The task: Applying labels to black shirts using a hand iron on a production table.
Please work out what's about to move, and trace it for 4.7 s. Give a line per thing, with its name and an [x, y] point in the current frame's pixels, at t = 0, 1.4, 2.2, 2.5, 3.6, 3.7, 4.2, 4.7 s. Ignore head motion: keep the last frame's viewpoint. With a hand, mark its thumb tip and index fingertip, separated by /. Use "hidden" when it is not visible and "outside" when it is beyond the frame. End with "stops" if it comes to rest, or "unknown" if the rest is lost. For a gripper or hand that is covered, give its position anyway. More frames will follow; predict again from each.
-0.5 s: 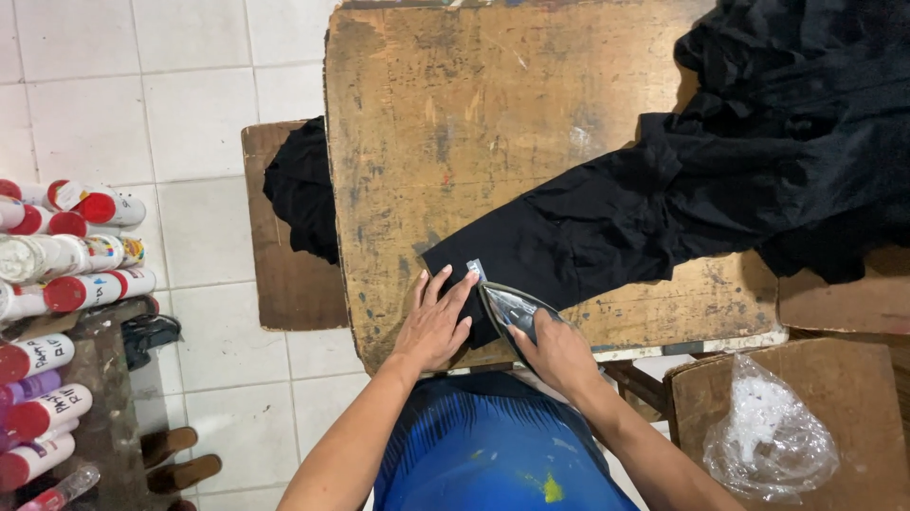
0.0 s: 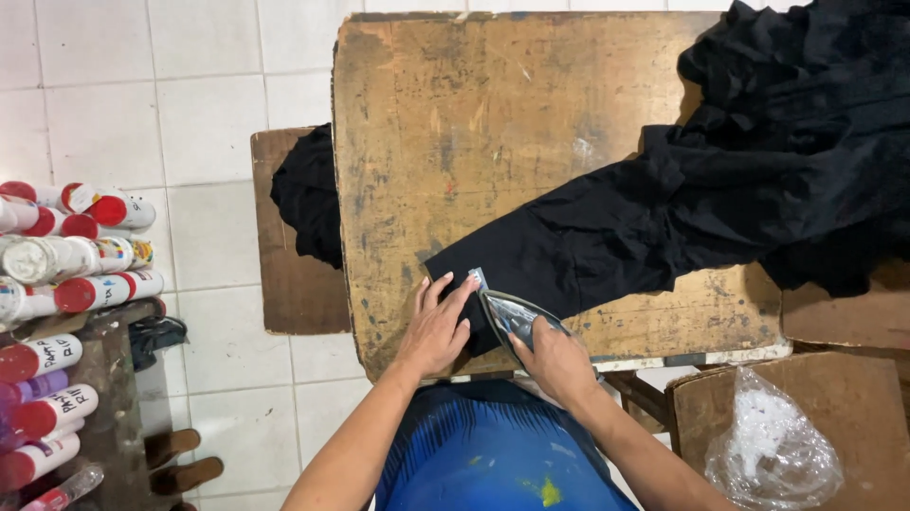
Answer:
hand iron: [525, 325] [514, 302] [518, 311] [517, 307] [531, 328] [531, 328] [534, 345] [673, 492]
left hand: [466, 324]/[472, 277] [449, 326]/[435, 283] [449, 326]/[437, 284] [449, 327]/[437, 284] [449, 328]/[438, 285] [450, 328]/[438, 285] [446, 337]/[437, 290] [446, 356]/[434, 315]
right hand: [511, 337]/[537, 344] [496, 314]/[524, 319] [502, 325]/[531, 331] [501, 318]/[528, 327] [514, 343]/[543, 349] [515, 342]/[543, 349] [521, 353]/[547, 357] [708, 482]/outside

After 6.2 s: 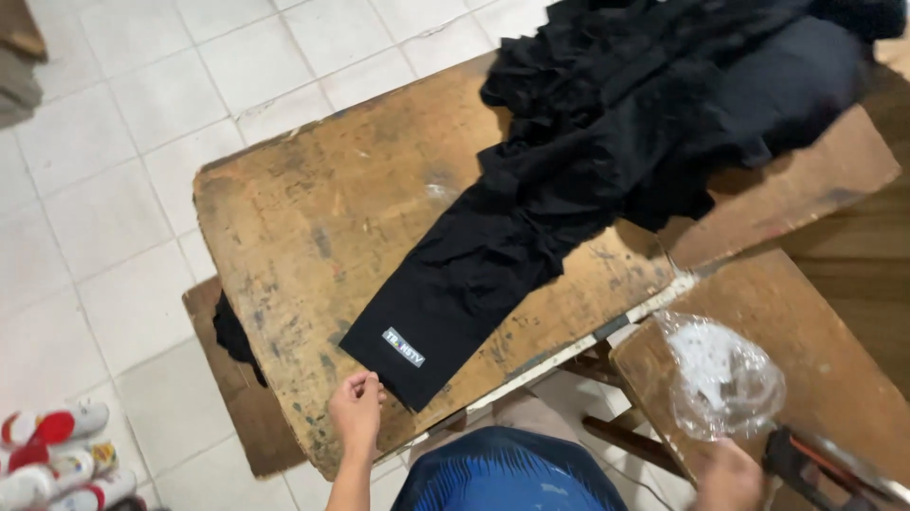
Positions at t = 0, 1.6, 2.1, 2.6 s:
black long-sleeved shirt: [583, 173] [547, 231] [27, 458] outside
left hand: [371, 375]/[375, 376] [237, 499]/[235, 483] outside outside

